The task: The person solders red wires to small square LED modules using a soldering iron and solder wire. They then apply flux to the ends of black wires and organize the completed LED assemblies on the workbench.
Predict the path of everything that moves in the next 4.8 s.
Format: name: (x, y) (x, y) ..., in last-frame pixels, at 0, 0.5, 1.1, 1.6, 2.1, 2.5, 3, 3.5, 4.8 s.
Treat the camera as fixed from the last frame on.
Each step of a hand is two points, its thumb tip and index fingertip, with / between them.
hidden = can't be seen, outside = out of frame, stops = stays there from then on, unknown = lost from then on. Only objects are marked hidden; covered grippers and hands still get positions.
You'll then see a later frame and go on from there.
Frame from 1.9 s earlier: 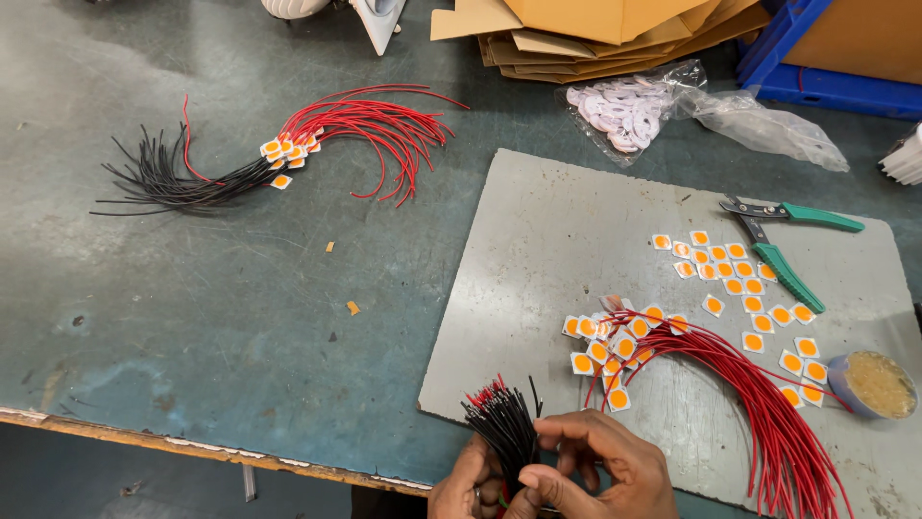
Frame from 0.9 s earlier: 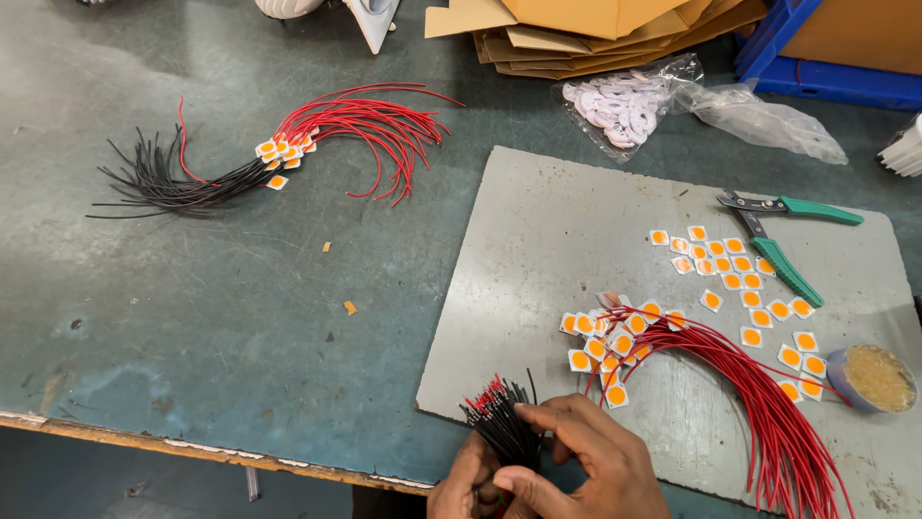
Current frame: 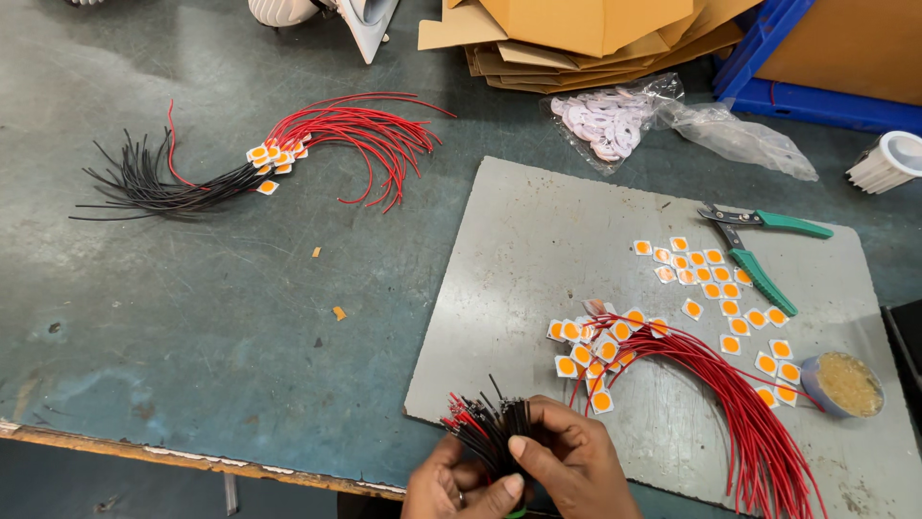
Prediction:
red and black wire bundle with green tie: (490, 450) (485, 451) (482, 452) (479, 452) (472, 452) (466, 456) (463, 447) (496, 444) (334, 264)
small bunch of black wires: (516, 420) (512, 416) (509, 415) (510, 415) (510, 415) (510, 421) (515, 420) (567, 456) (907, 484)
left hand: (512, 476)/(494, 424) (514, 468)/(512, 425) (508, 461)/(505, 425) (506, 460)/(504, 425) (496, 457)/(503, 428) (499, 463)/(505, 433) (490, 440)/(499, 420) (529, 437)/(532, 434) (342, 289)/(323, 273)
right hand: (514, 444)/(502, 432) (511, 440)/(502, 435) (511, 436)/(495, 427) (511, 435)/(496, 424) (509, 438)/(495, 428) (506, 443)/(495, 439) (510, 437)/(500, 431) (547, 473)/(547, 469) outside

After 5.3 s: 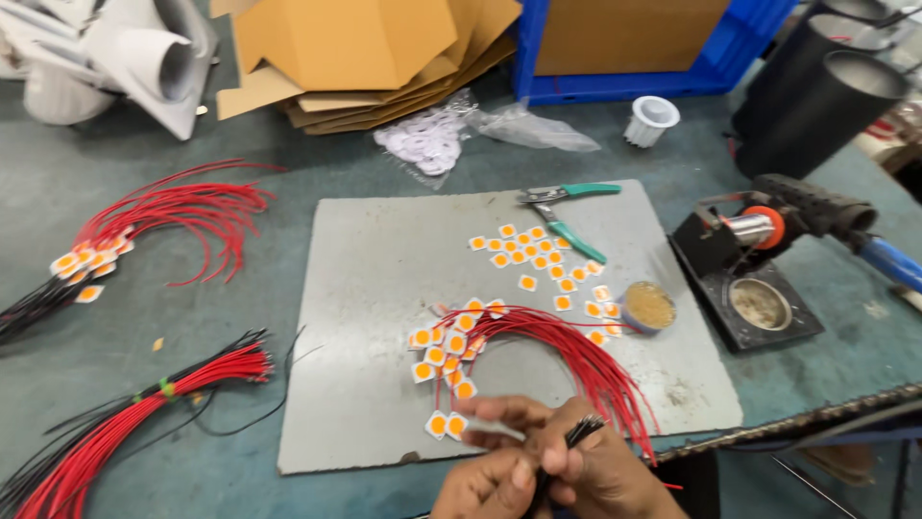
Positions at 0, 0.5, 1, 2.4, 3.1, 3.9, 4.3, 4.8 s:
small bunch of black wires: (559, 456) (523, 474) (517, 491) (490, 467) (494, 465) (509, 506) outside (516, 499)
left hand: (523, 474)/(554, 484) (501, 506)/(509, 477) (502, 518)/(512, 494) (475, 492)/(494, 467) (479, 491)/(496, 467) (507, 515)/(517, 494) outside/(523, 510) (500, 518)/(512, 500)
right hand: (565, 459)/(548, 469) (534, 475)/(541, 398) (540, 477)/(521, 448) (509, 471)/(493, 466) (509, 464)/(500, 407) (526, 483)/(507, 451) (537, 501)/(516, 473) (524, 510)/(500, 495)

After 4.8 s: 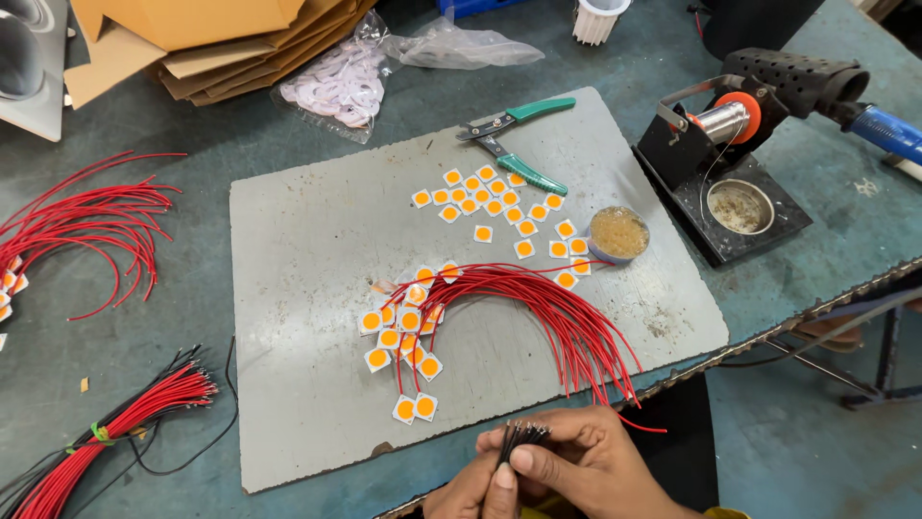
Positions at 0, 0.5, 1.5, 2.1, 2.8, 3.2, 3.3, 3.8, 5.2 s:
small bunch of black wires: (511, 445) (507, 436) (518, 435) (512, 435) (509, 461) (533, 472) (529, 485) (489, 486) (528, 498)
round blue flux container: (617, 236) (617, 236) (617, 236) (617, 236) (617, 236) (617, 236) (617, 236) (617, 236) (561, 447)
left hand: (500, 465)/(510, 444) (497, 456)/(510, 441) (515, 458)/(515, 442) (502, 462)/(504, 450) (509, 494)/(503, 460) (524, 502)/(520, 480) (518, 495)/(522, 492) (481, 498)/(482, 497) (513, 513)/outside
right hand: (517, 458)/(493, 446) (519, 440)/(493, 431) (512, 444)/(483, 441) (507, 440)/(479, 441) (506, 464)/(478, 466) (546, 468)/(523, 468) (615, 392)/(608, 362) (608, 282)/(642, 174) (563, 470)/(632, 428)

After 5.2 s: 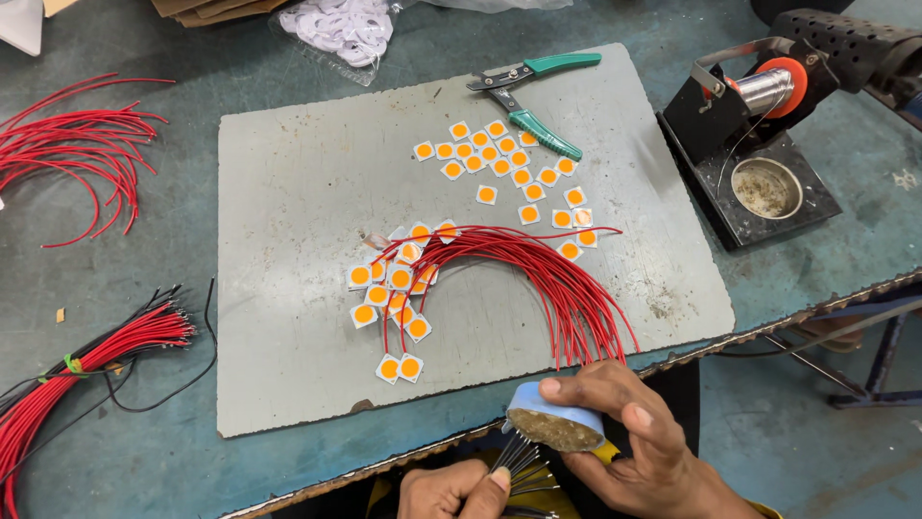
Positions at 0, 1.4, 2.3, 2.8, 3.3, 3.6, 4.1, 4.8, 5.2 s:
small bunch of black wires: (513, 464) (525, 462) (520, 464) (513, 461) (509, 460) (506, 464) (499, 464) (484, 463) (489, 461)
round blue flux container: (555, 420) (563, 421) (570, 408) (557, 419) (571, 400) (571, 402) (568, 405) (561, 412) (559, 419)
left hand: (497, 478)/(466, 514) (508, 471)/(486, 506) (503, 472)/(491, 499) (499, 469)/(480, 499) (495, 468)/(479, 498) (495, 475)/(479, 496) (496, 468)/(483, 493) (484, 478)/(486, 482) (486, 473)/(479, 486)
right hand: (551, 441)/(631, 407) (560, 440)/(650, 415) (567, 431)/(656, 397) (551, 440)/(649, 415) (568, 426)/(653, 382) (570, 426)/(660, 388) (565, 428)/(656, 386) (557, 437)/(653, 401) (553, 444)/(651, 410)

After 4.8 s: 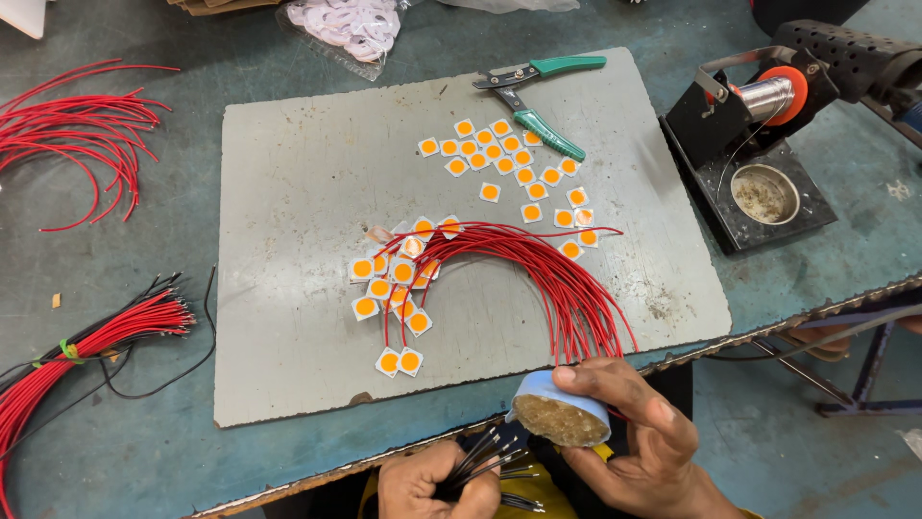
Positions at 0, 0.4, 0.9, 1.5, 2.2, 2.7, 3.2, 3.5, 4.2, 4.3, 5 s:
left hand: (478, 477)/(481, 481) (481, 471)/(473, 484) (480, 468)/(471, 483) (479, 467)/(477, 474) (484, 472)/(489, 455) (512, 464)/(495, 456) (502, 462)/(485, 451) (490, 457)/(478, 461) (475, 465)/(461, 472) (480, 464)/(465, 476) (496, 459)/(475, 462)

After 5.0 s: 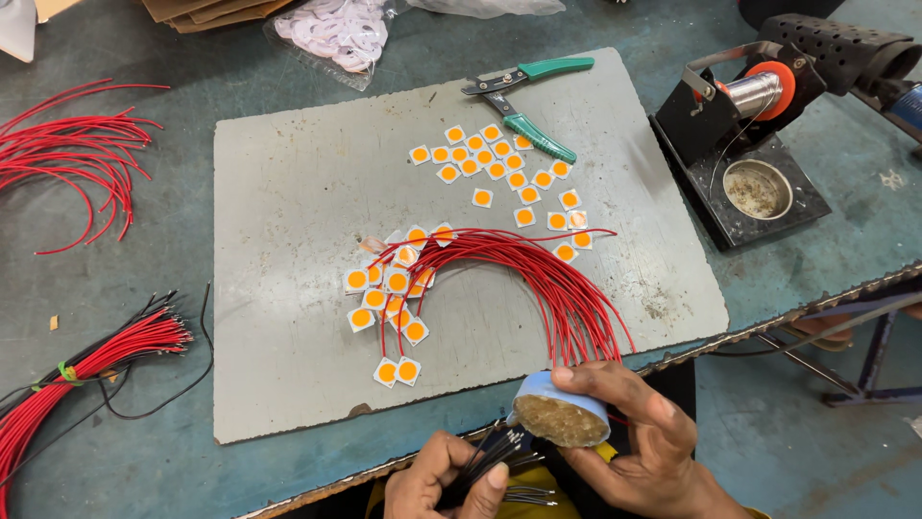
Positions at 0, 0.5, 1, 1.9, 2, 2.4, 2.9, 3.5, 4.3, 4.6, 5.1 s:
small bunch of black wires: (487, 461) (470, 473) (470, 479) (464, 472) (463, 469) (466, 467) (467, 467) (460, 452) (455, 471) stops
round blue flux container: (560, 411) (554, 425) (550, 436) (562, 414) (562, 411) (556, 425) (548, 435) (571, 402) (557, 421) (552, 425) (559, 414)
left hand: (500, 465)/(479, 469) (476, 473)/(462, 488) (485, 476)/(475, 492) (482, 465)/(468, 472) (483, 458)/(472, 467) (486, 462)/(468, 487) (484, 465)/(473, 487) (478, 449)/(472, 454) (470, 471)/(466, 480) (473, 472)/(461, 489) (478, 473)/(466, 487)
right hand: (553, 436)/(642, 390) (550, 448)/(649, 415) (545, 457)/(650, 431) (552, 443)/(662, 400) (551, 441)/(662, 395) (549, 449)/(658, 417) (545, 455)/(652, 430) (563, 430)/(678, 382) (551, 446)/(663, 406) (546, 451)/(657, 411) (550, 444)/(663, 399)

